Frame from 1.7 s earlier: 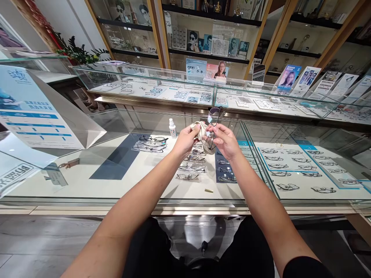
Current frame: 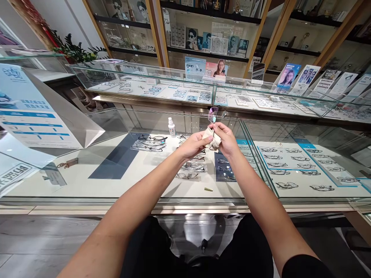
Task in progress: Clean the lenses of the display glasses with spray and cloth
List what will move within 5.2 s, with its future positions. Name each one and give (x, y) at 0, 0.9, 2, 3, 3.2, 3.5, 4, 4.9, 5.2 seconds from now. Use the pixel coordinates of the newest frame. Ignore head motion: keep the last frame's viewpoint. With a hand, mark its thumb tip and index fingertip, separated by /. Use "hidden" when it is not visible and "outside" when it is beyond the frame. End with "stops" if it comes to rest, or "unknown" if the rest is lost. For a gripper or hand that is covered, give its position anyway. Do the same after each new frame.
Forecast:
black half-rim glasses: (213, 125) (203, 127) (199, 136) (233, 114) (242, 113) (235, 112) (214, 92) (216, 95) (213, 76)
cream cleaning cloth: (211, 138) (200, 127) (195, 129) (215, 150) (236, 180) stops
left hand: (216, 142)/(215, 140) (190, 113)/(200, 121) (193, 113)/(193, 130) (218, 148)/(218, 136) (224, 166)/(232, 155) (216, 142)/(214, 146) (207, 102)/(195, 70) (222, 113)/(220, 86) (208, 92)/(199, 64)
right hand: (213, 125)/(211, 128) (207, 130)/(206, 134) (197, 139)/(197, 143) (232, 115)/(230, 118) (241, 112)/(238, 115) (235, 114)/(233, 119) (219, 97)/(223, 105) (229, 94)/(232, 108) (227, 91)/(235, 70)

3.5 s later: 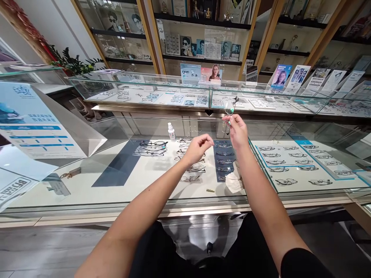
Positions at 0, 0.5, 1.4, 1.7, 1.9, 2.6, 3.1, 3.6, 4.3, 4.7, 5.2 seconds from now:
black half-rim glasses: (230, 114) (209, 97) (211, 100) (207, 85) (204, 79) (201, 74) (200, 74) (200, 72) (202, 71) stops
left hand: (214, 143)/(213, 147) (203, 107)/(191, 79) (217, 116)/(213, 92) (203, 98)/(193, 74) (198, 91)/(186, 68) (198, 86)/(168, 62) (195, 84)/(170, 61) (189, 89)/(162, 61) (190, 83)/(172, 61) stops
right hand: (230, 116)/(228, 120) (214, 101)/(218, 108) (222, 99)/(226, 111) (220, 96)/(226, 78) (220, 94)/(226, 75) (221, 88)/(229, 70) (220, 85)/(230, 67) (222, 85)/(229, 67) (226, 85)/(229, 71) (227, 86)/(229, 70) (225, 86)/(232, 72)

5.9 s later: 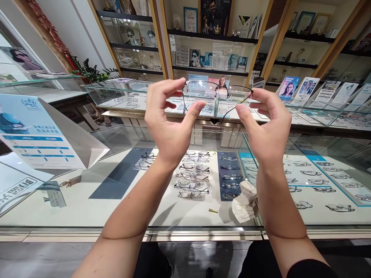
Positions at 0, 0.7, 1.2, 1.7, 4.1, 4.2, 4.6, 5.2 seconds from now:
black half-rim glasses: (218, 91) (221, 91) (223, 92) (218, 94) (146, 151) (132, 176) (119, 255) outside
left hand: (202, 114)/(184, 82) (211, 113)/(185, 82) (208, 107)/(186, 85) (207, 108)/(184, 86) (154, 172)/(49, 150) (135, 196)/(25, 192) outside outside
right hand: (239, 108)/(248, 92) (239, 106)/(254, 90) (241, 105)/(256, 84) (237, 107)/(249, 91) unknown

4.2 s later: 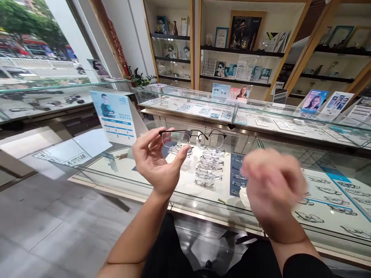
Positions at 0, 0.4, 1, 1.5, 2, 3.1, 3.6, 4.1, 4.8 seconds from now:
black half-rim glasses: (193, 137) (176, 184) (179, 221) (172, 240) (171, 225) (170, 156) (169, 157) (175, 160) (175, 160)
left hand: (192, 148)/(161, 134) (176, 185)/(144, 178) (180, 206)/(153, 191) (176, 211)/(185, 194) (180, 216)/(193, 214) (153, 172)/(151, 178) stops

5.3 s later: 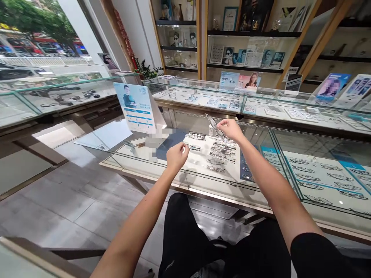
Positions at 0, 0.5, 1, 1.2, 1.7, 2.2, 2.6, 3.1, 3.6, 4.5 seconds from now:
thin metal-frame glasses with tag: (214, 126) (233, 129) (238, 128) (238, 128) (238, 129) (237, 129) (238, 131) (239, 130) (243, 128) (251, 123)
small white spray bottle: (211, 130) (211, 130) (211, 130) (211, 130) (211, 130) (211, 130) (211, 130) (211, 130) (211, 130) (211, 122)
left hand: (187, 147)/(186, 151) (238, 130)/(236, 133) (240, 129)/(234, 133) (241, 127)/(235, 132) (240, 126)/(235, 132) (239, 127)/(233, 131) (224, 121)/(220, 125) (228, 124)/(229, 119) (230, 121)/(226, 123) (215, 123)/(210, 116)
right hand: (217, 126)/(217, 128) (239, 130)/(236, 129) (249, 126)/(244, 127) (249, 126)/(243, 131) (241, 129)/(240, 133) (243, 129)/(242, 131) (243, 135)/(244, 137) (244, 131)/(245, 134) (250, 128)/(250, 130) (255, 126)/(255, 127)

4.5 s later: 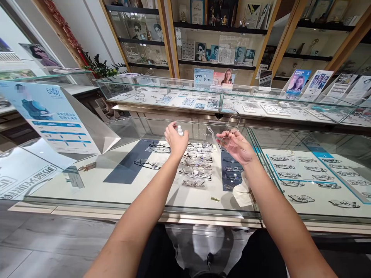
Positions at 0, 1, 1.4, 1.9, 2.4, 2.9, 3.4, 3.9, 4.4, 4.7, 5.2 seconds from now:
thin metal-frame glasses with tag: (226, 131) (224, 133) (224, 133) (221, 140) (210, 137) (210, 137) (210, 137) (225, 133) (221, 136) (215, 140) (220, 136)
small white spray bottle: (180, 131) (190, 134) (188, 138) (183, 124) (189, 131) (188, 129) (188, 128) (197, 130) (202, 137) (203, 142) (206, 143)
left hand: (185, 131)/(178, 123) (192, 136)/(190, 137) (189, 139)/(185, 142) (185, 129)/(186, 126) (203, 128)/(196, 132) (204, 134)/(192, 133) (202, 129)/(194, 132) (204, 128)/(203, 135) (206, 130)/(208, 138) (208, 132)/(205, 144) (213, 139)/(206, 148)
right hand: (231, 136)/(231, 136) (230, 135)/(231, 135) (229, 136)/(229, 134) (221, 140)/(222, 141) (210, 152)/(212, 154) (210, 150)/(213, 153) (211, 146)/(214, 149) (225, 135)/(226, 137) (219, 139)/(221, 140) (213, 143)/(216, 145) (219, 138)/(221, 141)

